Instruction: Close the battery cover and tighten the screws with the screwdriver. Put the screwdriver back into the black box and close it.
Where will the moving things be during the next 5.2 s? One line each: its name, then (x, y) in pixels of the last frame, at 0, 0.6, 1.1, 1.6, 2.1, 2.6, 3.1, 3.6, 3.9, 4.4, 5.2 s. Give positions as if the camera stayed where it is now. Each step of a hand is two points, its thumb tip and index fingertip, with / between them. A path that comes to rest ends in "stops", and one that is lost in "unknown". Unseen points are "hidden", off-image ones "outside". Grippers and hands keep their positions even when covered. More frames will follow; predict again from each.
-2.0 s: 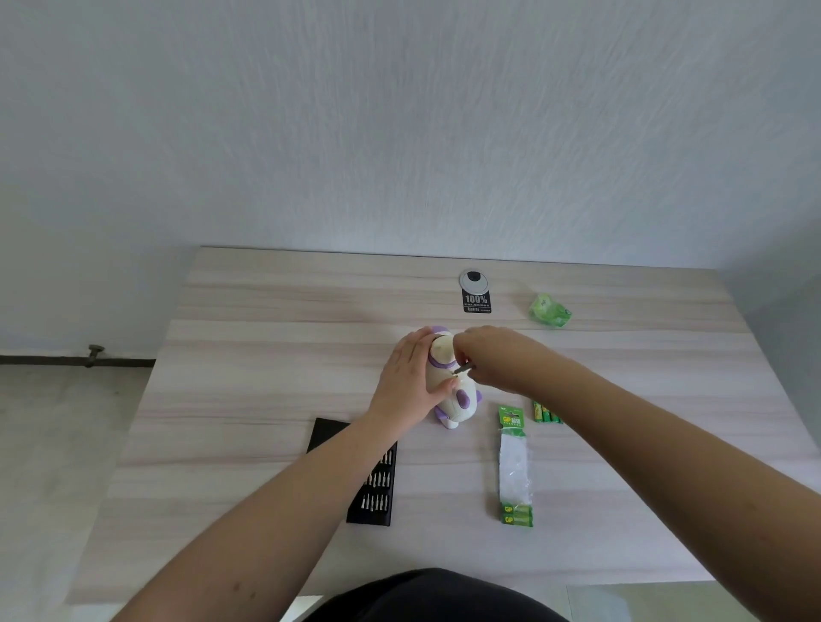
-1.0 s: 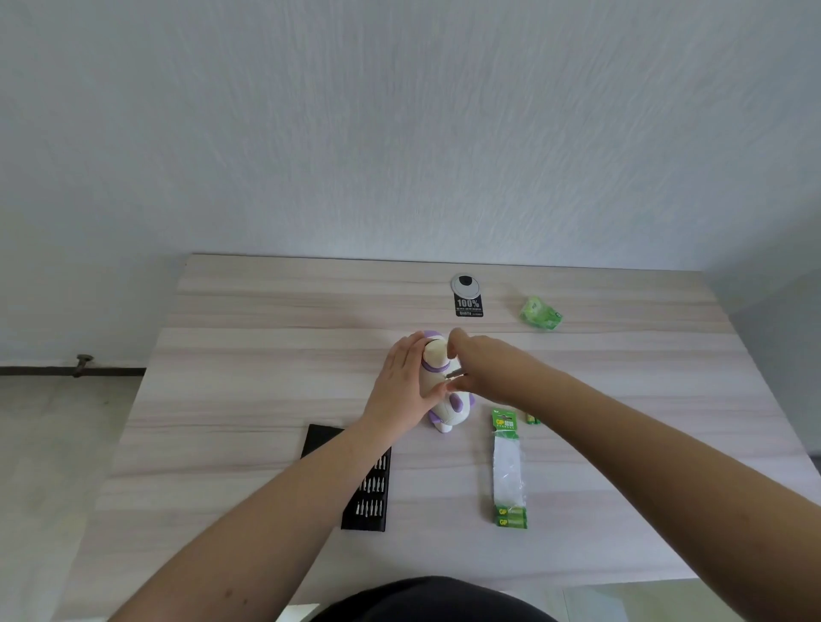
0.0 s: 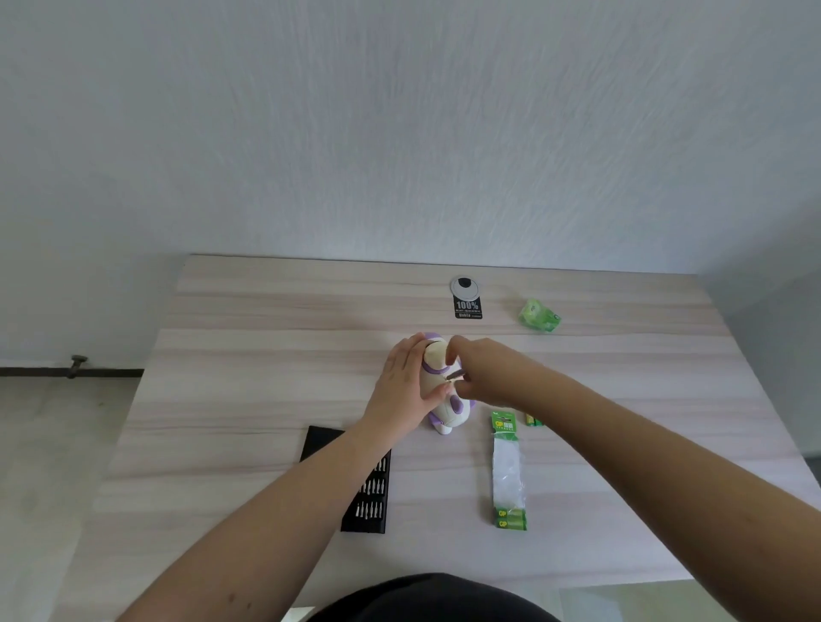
white and purple toy: (445, 386) (445, 385) (443, 386) (444, 386) (442, 383) (441, 382) (445, 380) (439, 374) (439, 366) (422, 345) (419, 344)
silver screwdriver handle: (457, 375) (454, 373) (456, 377) (454, 377) (480, 372) (472, 396) (479, 385) (479, 378) (485, 365) (469, 340) (398, 392)
small screwdriver bit: hidden hidden hidden hidden (464, 358) (454, 378) (469, 364) (471, 359) (477, 341) (458, 316) hidden
left hand: (445, 385)/(430, 341) (449, 383)/(430, 341) (446, 385)/(429, 340) (445, 386)/(429, 341) (434, 408)/(429, 341) (431, 401)/(437, 336) (435, 400)/(436, 334) (433, 397)/(427, 332) (434, 391)/(426, 327) (411, 366)/(404, 312) (395, 374)/(403, 377)
right hand: (457, 380)/(455, 365) (463, 369)/(464, 374) (461, 382)/(455, 368) (460, 349)/(477, 380) (489, 378)/(478, 374) (453, 407)/(467, 398) (451, 400)/(459, 372) (450, 392)/(457, 365) (460, 375)/(468, 365) (454, 341)/(454, 337) (397, 404)/(401, 404)

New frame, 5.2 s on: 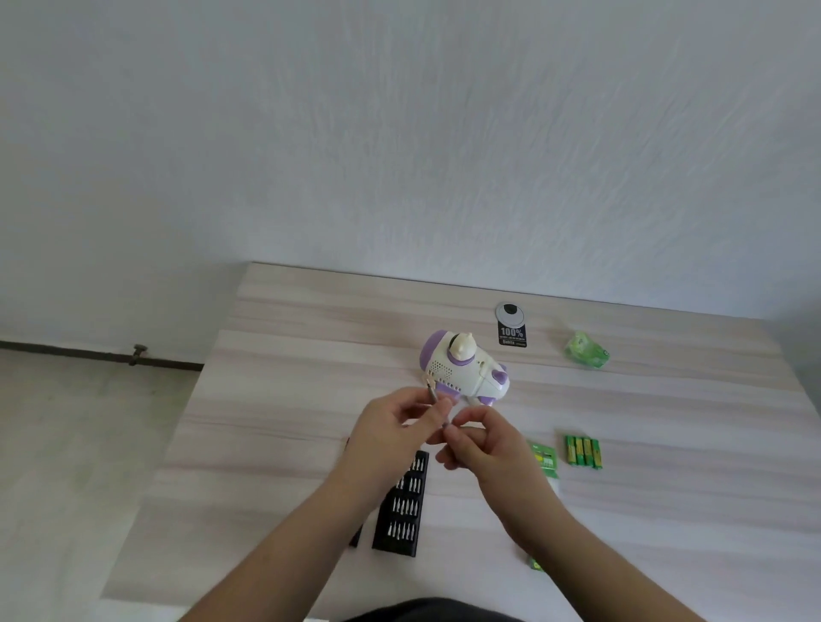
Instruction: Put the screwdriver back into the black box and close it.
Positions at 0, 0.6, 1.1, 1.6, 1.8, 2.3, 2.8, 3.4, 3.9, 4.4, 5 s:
silver screwdriver handle: (448, 418) (249, 477) (250, 521) (337, 504) (362, 475) (372, 478) (369, 484) (368, 489) hidden hidden hidden
small screwdriver bit: hidden hidden (396, 440) (423, 467) (423, 474) (418, 474) (420, 479) (416, 480) hidden hidden hidden
left hand: (447, 400)/(454, 403) (416, 438)/(407, 431) (383, 456)/(389, 446) (383, 478)/(383, 475) (393, 477)/(392, 475) (391, 479)/(384, 458) (394, 484)/(388, 463) (392, 478)/(392, 461) stops
right hand: (446, 429)/(449, 429) (406, 413)/(402, 411) (402, 427)/(398, 434) (427, 472)/(421, 472) (424, 478)/(420, 478) (420, 477)/(419, 477) (420, 484)/(420, 486) (418, 481)/(416, 480) (411, 481)/(409, 481) stops

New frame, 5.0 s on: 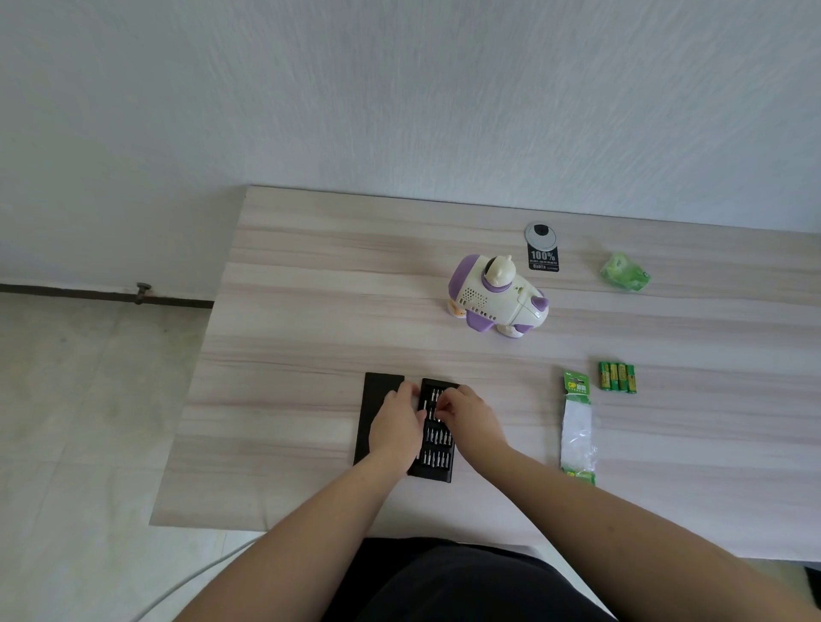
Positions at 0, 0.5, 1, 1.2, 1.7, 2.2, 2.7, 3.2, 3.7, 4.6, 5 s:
black screwdriver bit tray: (435, 431) (435, 431) (435, 431) (435, 431) (435, 431) (433, 430) (439, 433) (466, 426) (499, 417) (570, 374) (601, 363)
black box sleeve: (372, 410) (372, 410) (372, 410) (372, 410) (372, 410) (377, 395) (373, 397) (381, 402) (390, 418) (514, 436) (567, 429)
left hand: (421, 407)/(416, 393) (420, 407)/(418, 394) (421, 408)/(418, 394) (421, 407)/(418, 393) (421, 407)/(417, 393) (416, 432)/(405, 407) (411, 476)/(408, 425) (406, 423)/(387, 387) (397, 424)/(387, 369) (453, 413)/(468, 349) (468, 406)/(500, 339)
right hand: (441, 409)/(442, 408) (443, 413)/(445, 404) (439, 416)/(454, 405) (439, 411)/(454, 403) (433, 411)/(454, 403) (470, 376)/(469, 384) (461, 403)/(468, 412) (494, 408)/(497, 409) (542, 411)/(521, 412) (632, 354)/(596, 354) (668, 342)/(629, 344)

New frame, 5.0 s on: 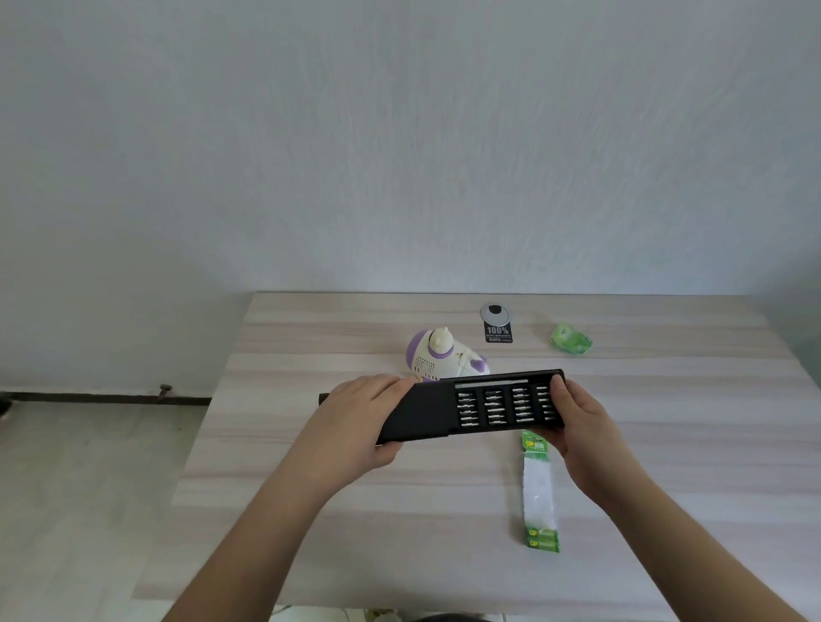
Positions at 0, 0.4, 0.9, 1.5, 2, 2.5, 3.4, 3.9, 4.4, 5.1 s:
black screwdriver bit tray: (504, 401) (509, 386) (510, 387) (509, 391) (507, 394) (506, 394) (494, 398) (485, 405) (493, 395) (495, 387)
black box sleeve: (398, 413) (399, 397) (395, 395) (395, 403) (403, 405) (401, 406) (407, 405) (405, 410) (400, 402) (409, 393)
left hand: (396, 444)/(414, 384) (397, 426)/(412, 367) (398, 421)/(412, 360) (396, 429)/(412, 370) (406, 430)/(421, 372) (404, 427)/(422, 372) (414, 425)/(432, 364) (413, 435)/(434, 379) (326, 356)/(372, 367) (388, 365)/(399, 363)
right hand: (553, 380)/(527, 386) (557, 363)/(529, 367) (561, 362)/(534, 366) (560, 364)/(533, 370) (556, 369)/(530, 374) (557, 368)/(531, 372) (543, 372)/(518, 378) (524, 385)/(499, 387) (530, 378)/(507, 375) (488, 369)/(478, 369)

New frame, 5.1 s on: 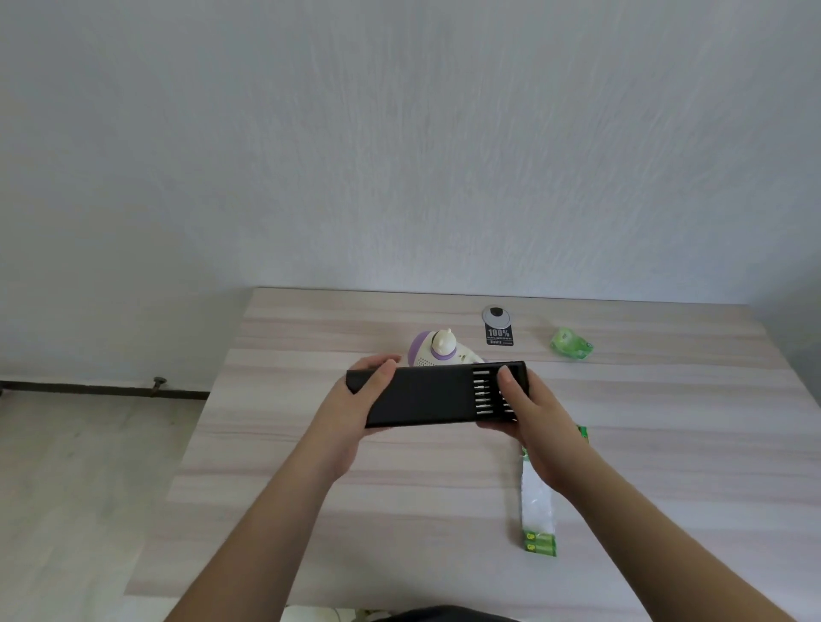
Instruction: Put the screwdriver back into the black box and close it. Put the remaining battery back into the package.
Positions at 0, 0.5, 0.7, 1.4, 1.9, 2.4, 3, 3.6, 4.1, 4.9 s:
black box sleeve: (413, 395) (433, 398) (444, 406) (450, 404) (458, 428) (421, 470) (403, 470) (413, 458) stops
clear and green battery package: (538, 499) (538, 499) (538, 499) (538, 499) (538, 499) (538, 499) (538, 499) (538, 499) (546, 484) (517, 463)
left hand: (393, 366)/(404, 364) (410, 367)/(417, 375) (408, 377)/(422, 380) (417, 400)/(426, 389) (432, 443)/(429, 433) (411, 474)/(409, 473) (398, 479)/(377, 486) (526, 489)/(517, 488) (567, 512)/(523, 469) (507, 462)/(504, 459)
right hand: (494, 372)/(483, 372) (444, 407)/(464, 382) (458, 404)/(477, 386) (479, 395)/(484, 381) (487, 407)/(486, 414) (460, 451)/(467, 449) (527, 498)/(544, 487) (572, 476)/(570, 476) (588, 439)/(589, 433) (589, 456)/(586, 448)

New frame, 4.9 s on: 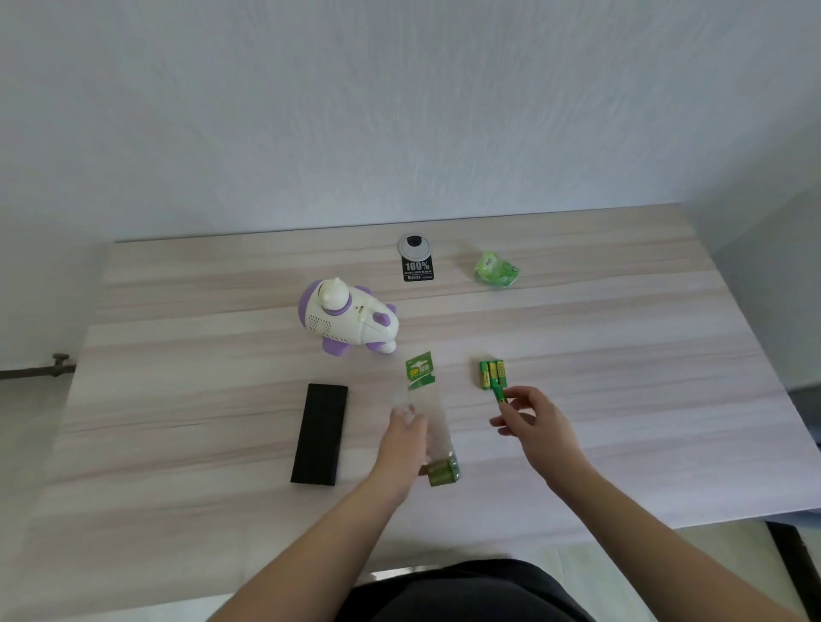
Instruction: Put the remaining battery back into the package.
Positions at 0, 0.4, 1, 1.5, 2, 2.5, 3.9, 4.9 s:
clear and green battery package: (431, 418) (383, 388) (268, 246) (280, 243) (318, 252) (324, 265) (329, 287) (399, 256)
green and yellow battery: (499, 394) (446, 363) (307, 282) (311, 268) (355, 315) (392, 242) (348, 321) (377, 323)
left hand: (422, 417)/(421, 412) (396, 363)/(407, 373) (311, 258)/(304, 218) (270, 238)/(320, 232) (314, 242)/(343, 213) (316, 247)/(340, 215) (286, 230)/(376, 265) (351, 275)/(399, 286)
right hand: (505, 401)/(503, 393) (452, 373)/(451, 356) (313, 311)/(294, 297) (337, 276)/(303, 250) (377, 338)/(354, 323) (372, 274)/(377, 257) (346, 326)/(330, 300) (382, 317)/(367, 300)

